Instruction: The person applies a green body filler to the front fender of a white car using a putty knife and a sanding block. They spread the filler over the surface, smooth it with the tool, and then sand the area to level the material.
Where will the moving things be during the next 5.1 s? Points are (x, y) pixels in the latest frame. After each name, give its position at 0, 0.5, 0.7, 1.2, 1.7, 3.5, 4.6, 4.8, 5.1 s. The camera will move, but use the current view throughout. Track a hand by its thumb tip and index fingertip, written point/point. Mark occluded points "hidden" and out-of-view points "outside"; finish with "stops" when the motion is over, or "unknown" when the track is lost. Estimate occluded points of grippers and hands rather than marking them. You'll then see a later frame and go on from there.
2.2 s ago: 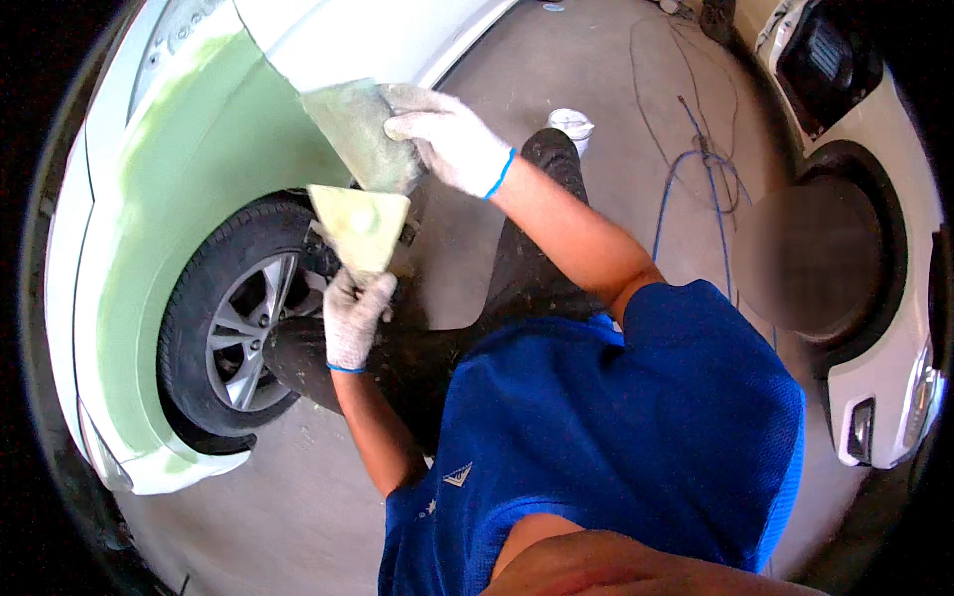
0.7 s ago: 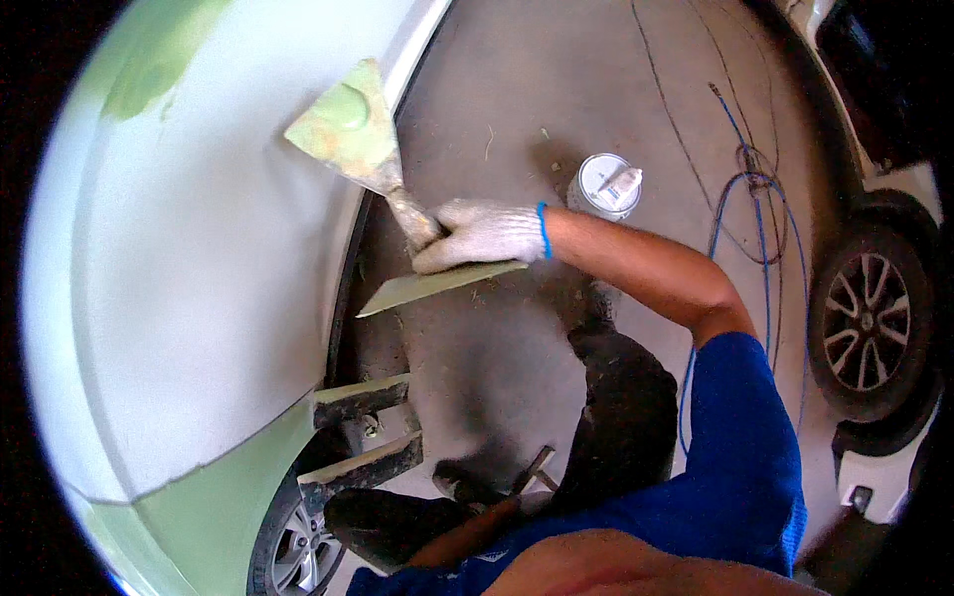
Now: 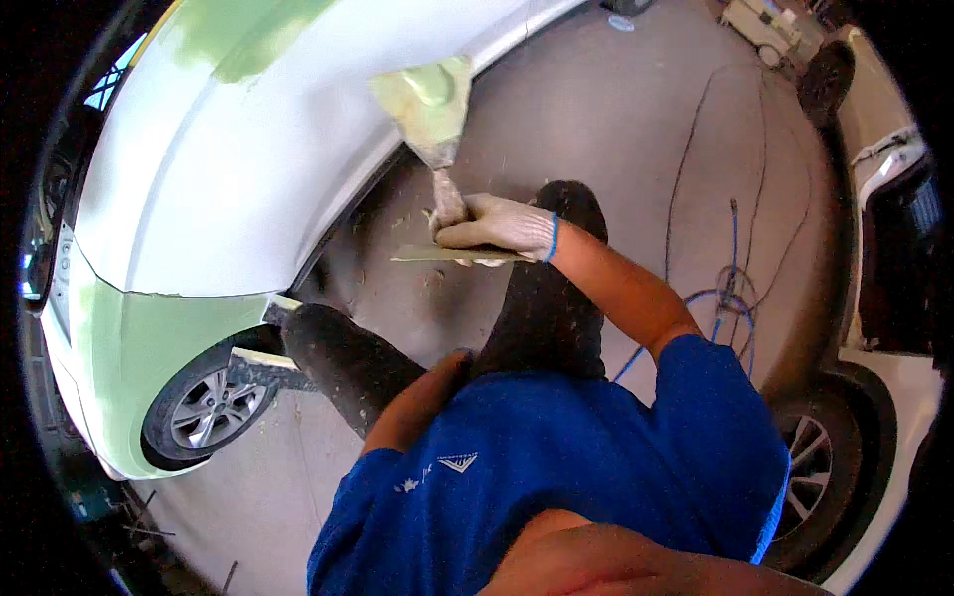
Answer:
putty knife with handle: (432, 131) (445, 119) (435, 117) (513, 103) (408, 122) (321, 219) (318, 218) (309, 231) (316, 220)
small flat filler spreader: (455, 255) (435, 240) (440, 211) (523, 197) (523, 247) outside (424, 8) (431, 14) (440, 21)
low metal-frame stool: (467, 404) (500, 357) (504, 343) hidden hidden hidden hidden hidden hidden
left hand: (509, 309)/(505, 309) (516, 293)/(511, 298) (524, 288)/(521, 296) (528, 183)/(544, 192) (460, 172)/(454, 139) (362, 235)/(347, 243) (357, 237)/(347, 245) (354, 248)/(340, 260) (354, 237)/(345, 250)
right hand: (441, 249)/(445, 255) (443, 213)/(444, 222) (442, 182)/(446, 184) (511, 194)/(506, 198) (550, 231)/(532, 208) (473, 16)/(482, 4) (425, 30)/(438, 5) (467, 21)/(482, 1) (430, 39)/(449, 16)

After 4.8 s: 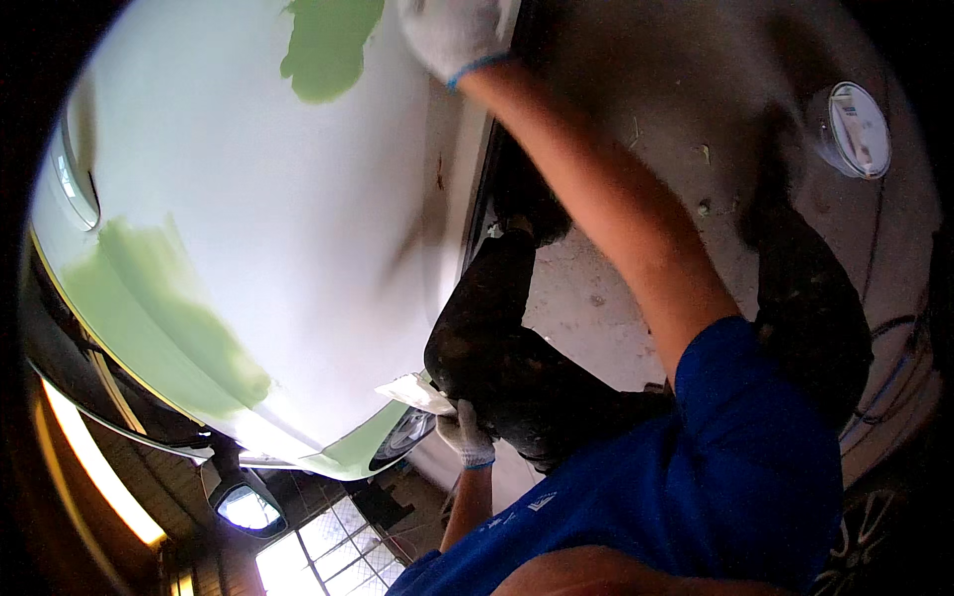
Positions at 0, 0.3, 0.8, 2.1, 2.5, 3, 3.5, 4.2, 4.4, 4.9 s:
putty knife with handle: (420, 395) (420, 394) (418, 390) (427, 295) (421, 351) (402, 252) hidden (865, 95) (853, 64) (816, 58)
small flat filler spreader: (313, 123) (347, 87) (367, 54) (387, 3) (292, 74) (561, 313) hidden (868, 155) (853, 160) (866, 111)
left hand: (465, 398)/(462, 394) (459, 396)/(459, 398) (461, 391)/(461, 402) (463, 332)/(449, 314) (457, 372)/(461, 376) (457, 344)/(456, 311) (466, 314)/(484, 244) (453, 345)/(449, 333) stops
right hand: (387, 36)/outside (371, 114)/(345, 75) (392, 95)/(383, 51) (375, 18)/(371, 1) (309, 102)/(279, 76) (548, 347)/(514, 315) unknown

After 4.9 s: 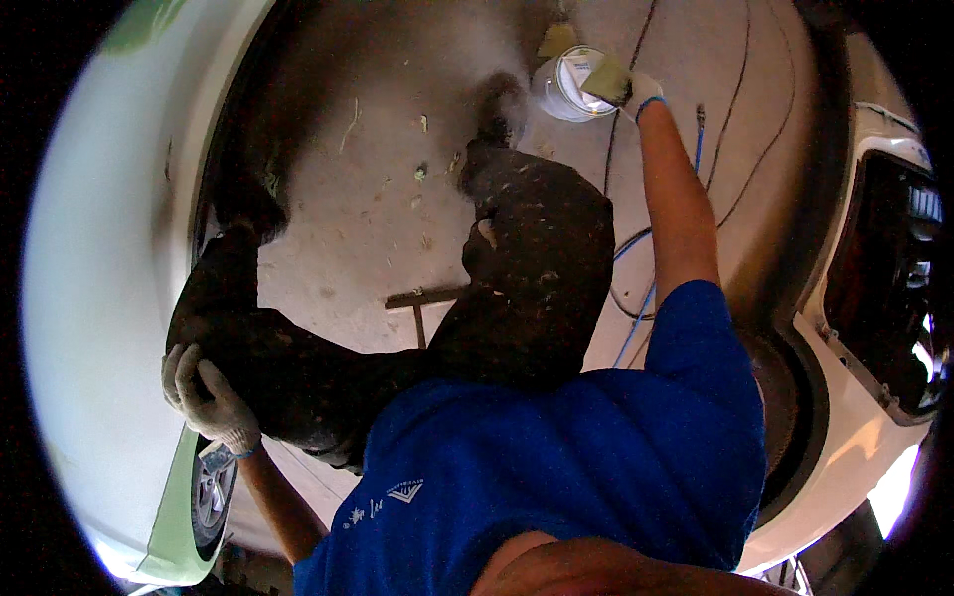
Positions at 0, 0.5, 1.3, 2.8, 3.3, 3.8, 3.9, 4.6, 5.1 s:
small flat filler spreader: (607, 82) (611, 74) hidden (591, 103) stops
long dark smoothing blade: (219, 429) (219, 429) (237, 381) outside outside outside hidden hidden hidden
left hand: (202, 362)/(195, 349) (234, 397)/(227, 399) (237, 376)/(232, 375) unknown
right hand: (623, 91)/(625, 80) (623, 92)/(625, 80) (659, 77)/(651, 56) outside (223, 13)/outside outside outside outside outside

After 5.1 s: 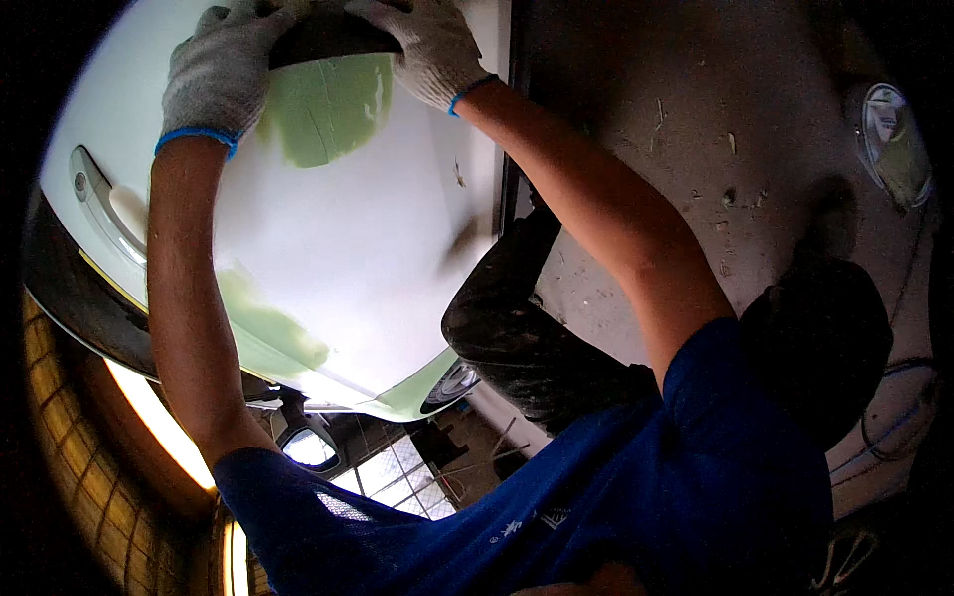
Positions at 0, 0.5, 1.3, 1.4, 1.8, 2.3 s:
long dark smoothing blade: (328, 33) (353, 133) (349, 114) (340, 76) (344, 8) (339, 34)
left hand: (253, 41)/outside (284, 159)/(319, 114) (267, 152)/(302, 101) (242, 111)/(288, 51) (249, 30)/outside (256, 59)/(305, 8)
right hand: (400, 39)/(363, 5) (418, 129)/(369, 107) (415, 105)/(368, 89) (411, 72)/(365, 49) (408, 20)/outside (408, 41)/(366, 6)

